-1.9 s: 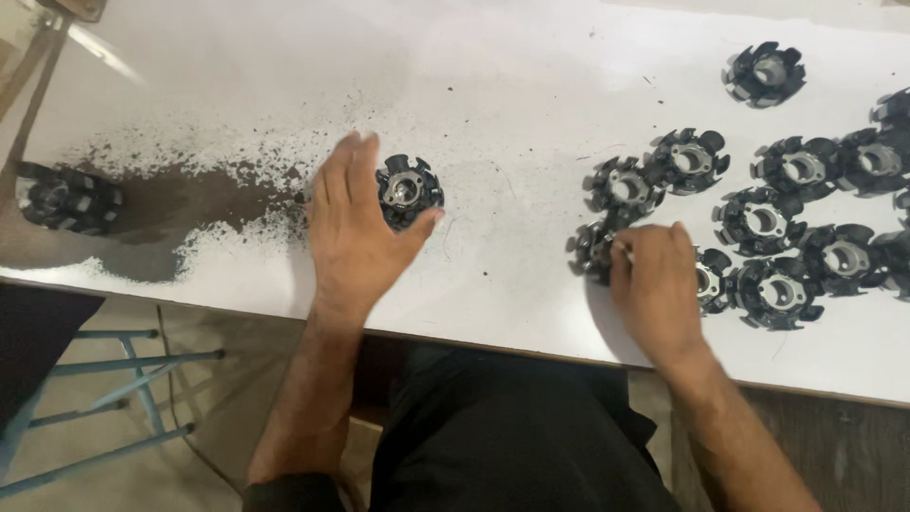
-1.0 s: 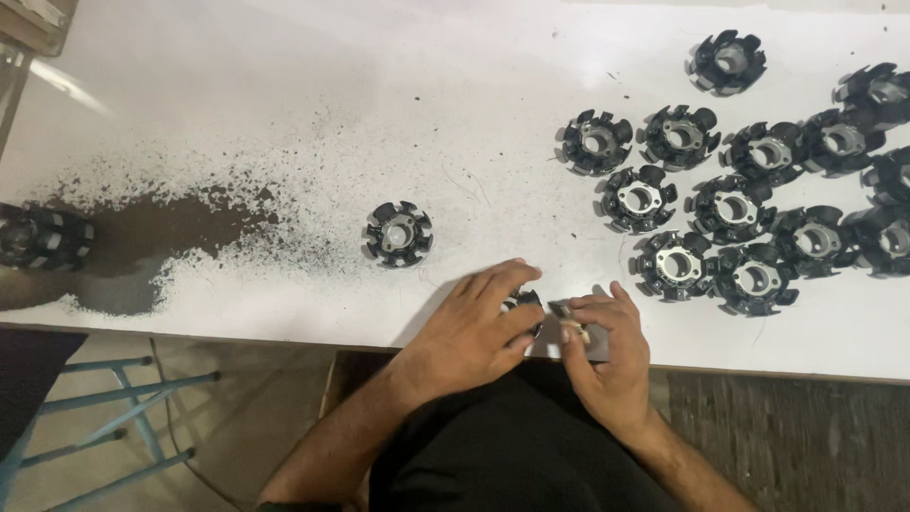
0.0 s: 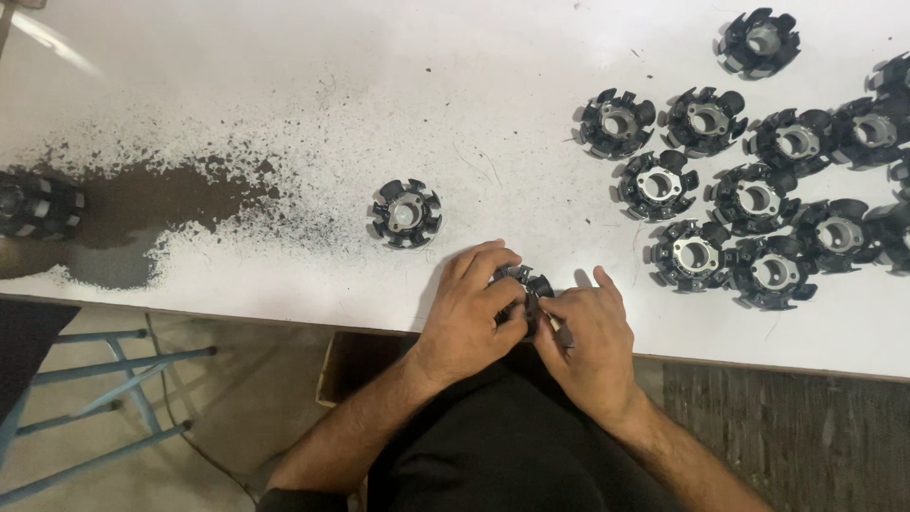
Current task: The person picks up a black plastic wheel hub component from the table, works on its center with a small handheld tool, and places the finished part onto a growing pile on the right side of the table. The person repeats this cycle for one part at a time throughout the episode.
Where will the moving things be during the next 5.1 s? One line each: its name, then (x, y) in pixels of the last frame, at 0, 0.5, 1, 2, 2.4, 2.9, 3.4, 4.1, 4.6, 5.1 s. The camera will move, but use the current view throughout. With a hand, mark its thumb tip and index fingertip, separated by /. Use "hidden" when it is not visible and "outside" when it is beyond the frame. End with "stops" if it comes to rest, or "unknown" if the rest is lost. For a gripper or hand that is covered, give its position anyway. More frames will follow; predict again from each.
small hand scraper tool: (553, 321) (552, 319) (558, 320) (555, 301) (553, 303) (555, 302) (543, 315) (542, 318) (541, 318) (598, 269)
black plastic wheel hub: (518, 302) (517, 300) (515, 302) (513, 303) (509, 306) (512, 306) (516, 308) (517, 308) (517, 307) (567, 254)
left hand: (518, 312)/(516, 302) (517, 301)/(515, 294) (514, 294)/(504, 277) (509, 289)/(503, 277) (507, 282)/(502, 270) (511, 293)/(508, 282) (505, 299)/(499, 290) (505, 302)/(499, 294) (505, 300)/(498, 292) (467, 239)/(398, 189)
right hand: (542, 319)/(547, 305) (541, 321)/(548, 305) (549, 317)/(554, 302) (541, 301)/(550, 284) (537, 303)/(546, 288) (540, 304)/(545, 287) (531, 320)/(535, 302) (530, 321)/(536, 307) (532, 319)/(538, 309) (577, 264)/(587, 256)

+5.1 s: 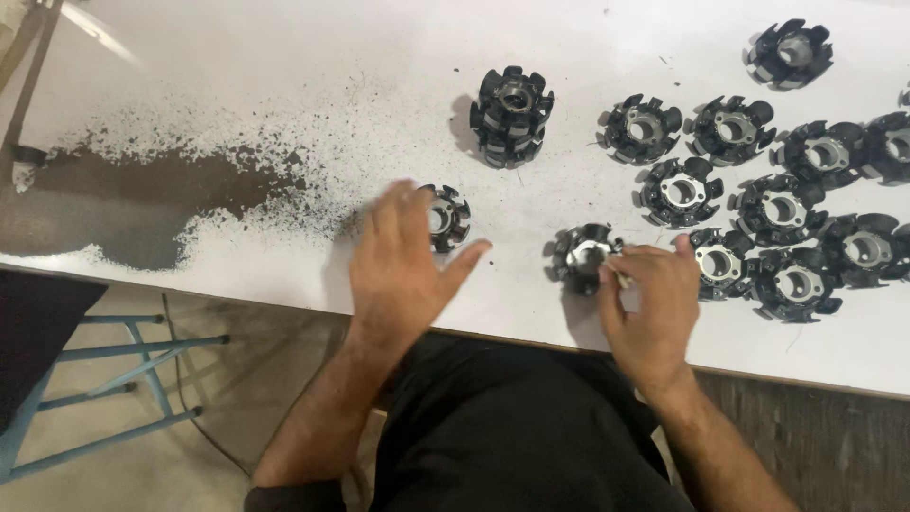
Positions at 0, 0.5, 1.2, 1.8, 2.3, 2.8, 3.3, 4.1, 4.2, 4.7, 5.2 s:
small hand scraper tool: (619, 274) (590, 308) (581, 318) (566, 319) (568, 324) (583, 316) (576, 306) (576, 303) (576, 304) (573, 321) (566, 322)
black plastic wheel hub: (587, 257) (631, 224) stops
black plastic wheel hub: (435, 219) (531, 303) (536, 304) (534, 303) (535, 302) (532, 304) (533, 305) (535, 304) stops
left hand: (489, 238)/(425, 185) (536, 351)/(535, 267) (535, 330)/(538, 301) (537, 317)/(531, 308) (534, 306)/(528, 298) (515, 300)/(508, 282) (529, 295)/(526, 278) (533, 294)/(534, 282) (528, 298)/(532, 283) (532, 295)/(530, 283) (519, 306)/(522, 293)
right hand: (597, 268)/(608, 260) (581, 309)/(592, 300) (567, 313)/(578, 302) (555, 321)/(561, 306) (559, 325)/(564, 310) (571, 316)/(582, 304) (565, 306)/(573, 293) (566, 307)/(573, 291) (563, 307)/(571, 292) (559, 319)/(567, 308) (556, 323)/(560, 310)

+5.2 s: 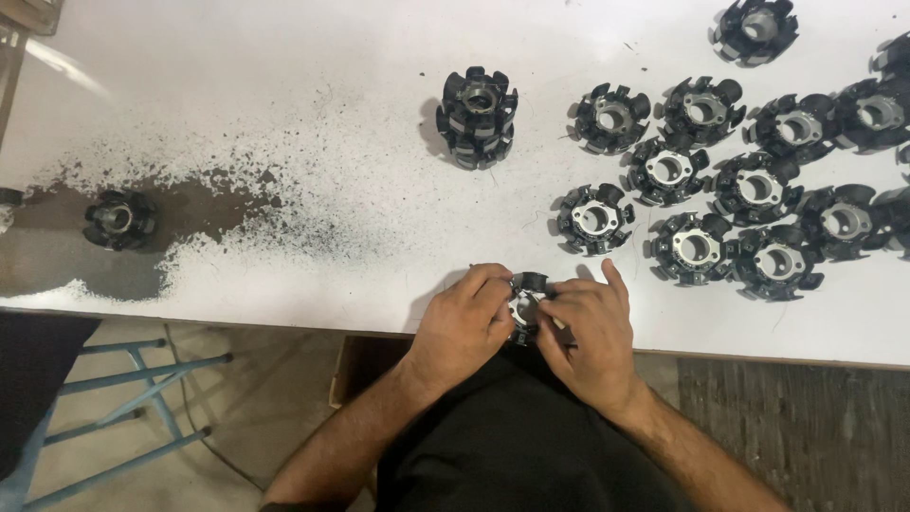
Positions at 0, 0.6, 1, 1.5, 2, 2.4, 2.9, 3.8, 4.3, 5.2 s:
small hand scraper tool: (550, 317) (551, 318) (594, 253) (719, 193) (477, 406) (659, 289) (585, 309) (569, 312) (568, 321) (570, 319)
black plastic wheel hub: (522, 306) (526, 307) (572, 257) (712, 177) stops
black plastic wheel hub: (478, 102) (478, 102) (478, 102) (483, 100) (456, 204) (528, 274) (533, 289) (536, 293) stops
left hand: (503, 305)/(504, 291) (515, 306)/(513, 294) (502, 260)/(496, 253) (513, 134)/(473, 77) (502, 265)/(460, 136) (562, 313)/(530, 239) (538, 299)/(533, 276) (536, 297)/(529, 291) (535, 304)/(529, 290) (537, 303)/(528, 301)
right hand: (541, 318)/(543, 306) (546, 320)/(546, 308) (591, 261)/(591, 243) (705, 189)/(720, 180) (478, 419)/(467, 410) (653, 298)/(673, 278) (577, 314)/(586, 298) (562, 312)/(567, 300) (559, 323)/(566, 307) (562, 322)/(570, 308)

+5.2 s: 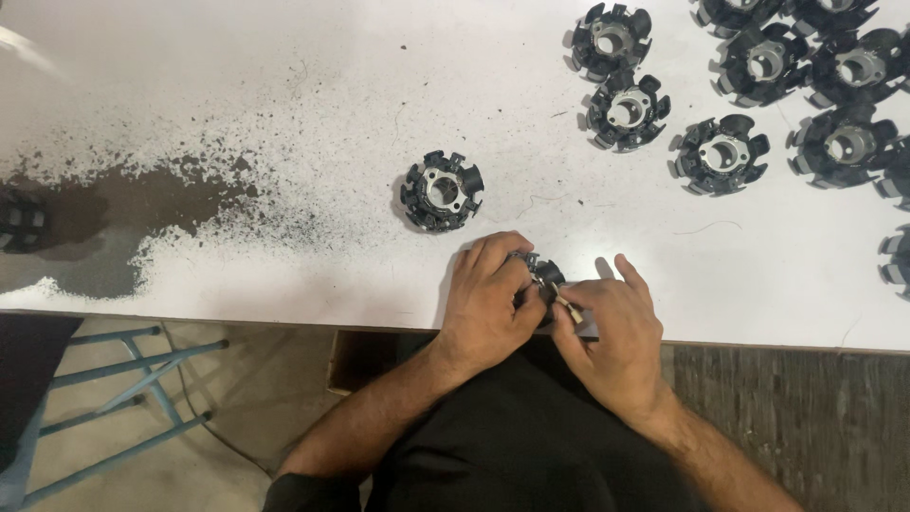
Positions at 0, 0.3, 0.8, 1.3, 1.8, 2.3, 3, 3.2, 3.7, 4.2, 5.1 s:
small hand scraper tool: (567, 307) (565, 313) (576, 297) (572, 293) (564, 299) (567, 295) (561, 317) (560, 320) (556, 320) (602, 298) (560, 287)
black plastic wheel hub: (529, 287) (529, 289) (526, 290) (527, 290) (519, 296) (524, 295) (529, 298) (531, 298) (530, 300) (577, 285) (784, 233)
black plastic wheel hub: (442, 191) (442, 191) (442, 191) (442, 191) (442, 191) (442, 191) (442, 191) (442, 191) (442, 191) (442, 191) (512, 282)
left hand: (533, 291)/(523, 289) (530, 292)/(526, 280) (529, 291)/(518, 264) (524, 275)/(524, 260) (522, 252)/(520, 247) (517, 296)/(522, 283) (513, 297)/(514, 282) (519, 290)/(516, 280) (513, 303)/(510, 290) (510, 277)/(479, 222) (505, 286)/(491, 278)
right hand: (559, 310)/(567, 296) (555, 311)/(557, 295) (568, 295)/(574, 280) (558, 291)/(566, 278) (550, 299)/(560, 283) (552, 296)/(560, 279) (546, 309)/(557, 299) (545, 314)/(556, 305) (541, 315)/(551, 306) (582, 290)/(594, 275) (549, 289)/(554, 272)

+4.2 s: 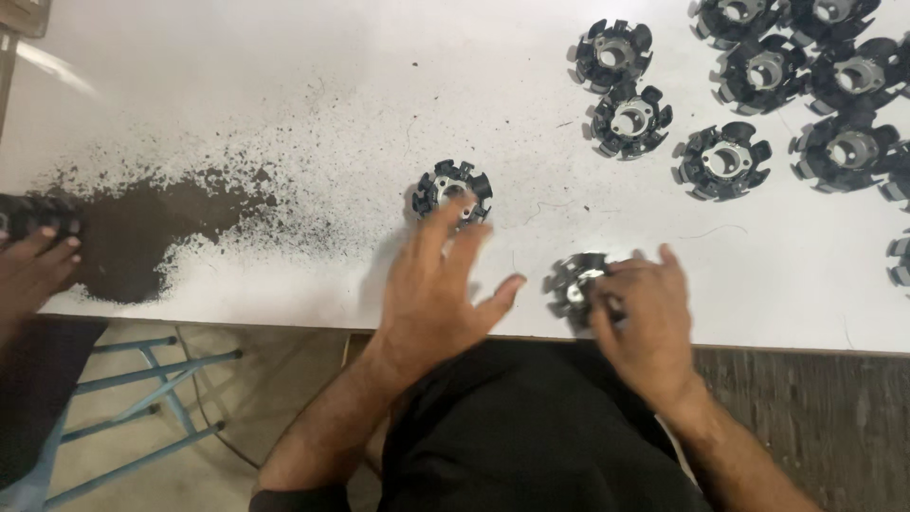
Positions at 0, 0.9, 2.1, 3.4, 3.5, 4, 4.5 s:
small hand scraper tool: (611, 303) (569, 292) (560, 307) (569, 296) (570, 296) (562, 295) (558, 309)
black plastic wheel hub: (586, 290) (791, 235) stops
black plastic wheel hub: (452, 196) (521, 287) (528, 292) (523, 291) (522, 293) (522, 296) (527, 300)
left hand: (520, 281)/(489, 228) (515, 291)/(501, 284) (534, 294)/(526, 288) (522, 282)/(516, 264) (519, 284)/(516, 264) (523, 295)/(524, 281) (512, 296)/(510, 288)
right hand: (591, 296)/(603, 281) (558, 294)/(563, 276) (553, 307)/(556, 291) (558, 296)/(563, 283) (557, 298)/(562, 284) (554, 297)/(559, 282) (548, 313)/(552, 298)

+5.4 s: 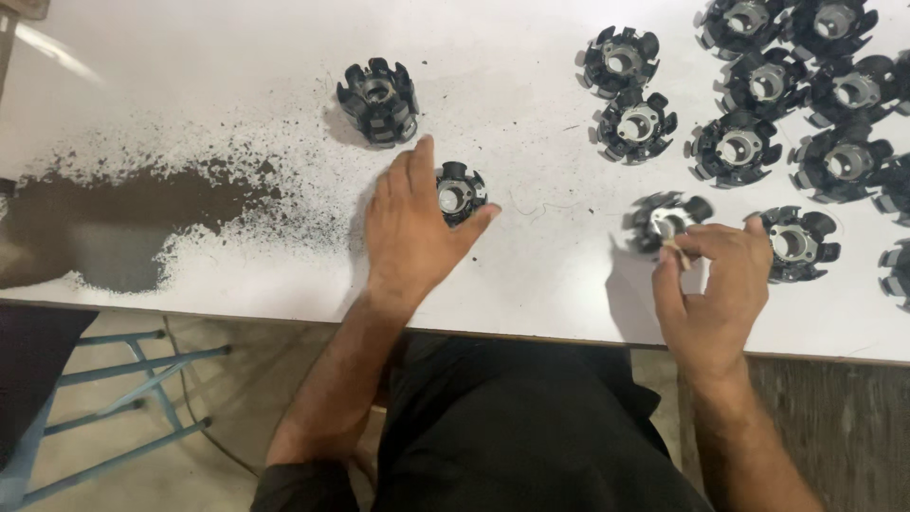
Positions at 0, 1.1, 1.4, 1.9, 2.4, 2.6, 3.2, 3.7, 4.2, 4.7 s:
small hand scraper tool: (677, 255) (579, 295) (572, 305) (566, 305) (568, 309) (569, 308) (577, 293) (574, 291) (571, 312) (583, 279)
black plastic wheel hub: (665, 225) (708, 214) stops
black plastic wheel hub: (451, 195) (529, 285) (536, 285) (535, 288) (535, 287) (535, 286) (536, 296) (534, 296) (542, 299) (569, 278)
left hand: (491, 213)/(426, 144) (518, 318)/(515, 282) (541, 296)/(535, 276) (540, 295)/(534, 283) (535, 286)/(531, 279) (535, 287)/(528, 277) (530, 291)/(529, 263) (536, 294)/(544, 275) (523, 297)/(523, 286) (530, 290)/(528, 278)
right hand: (661, 250)/(676, 241) (566, 294)/(574, 280) (564, 305)/(571, 290) (560, 306)/(566, 293) (559, 308)/(561, 295) (562, 311)/(565, 294) (567, 294)/(576, 283) (563, 289)/(571, 275) (558, 312)/(566, 302) (583, 275)/(586, 266)

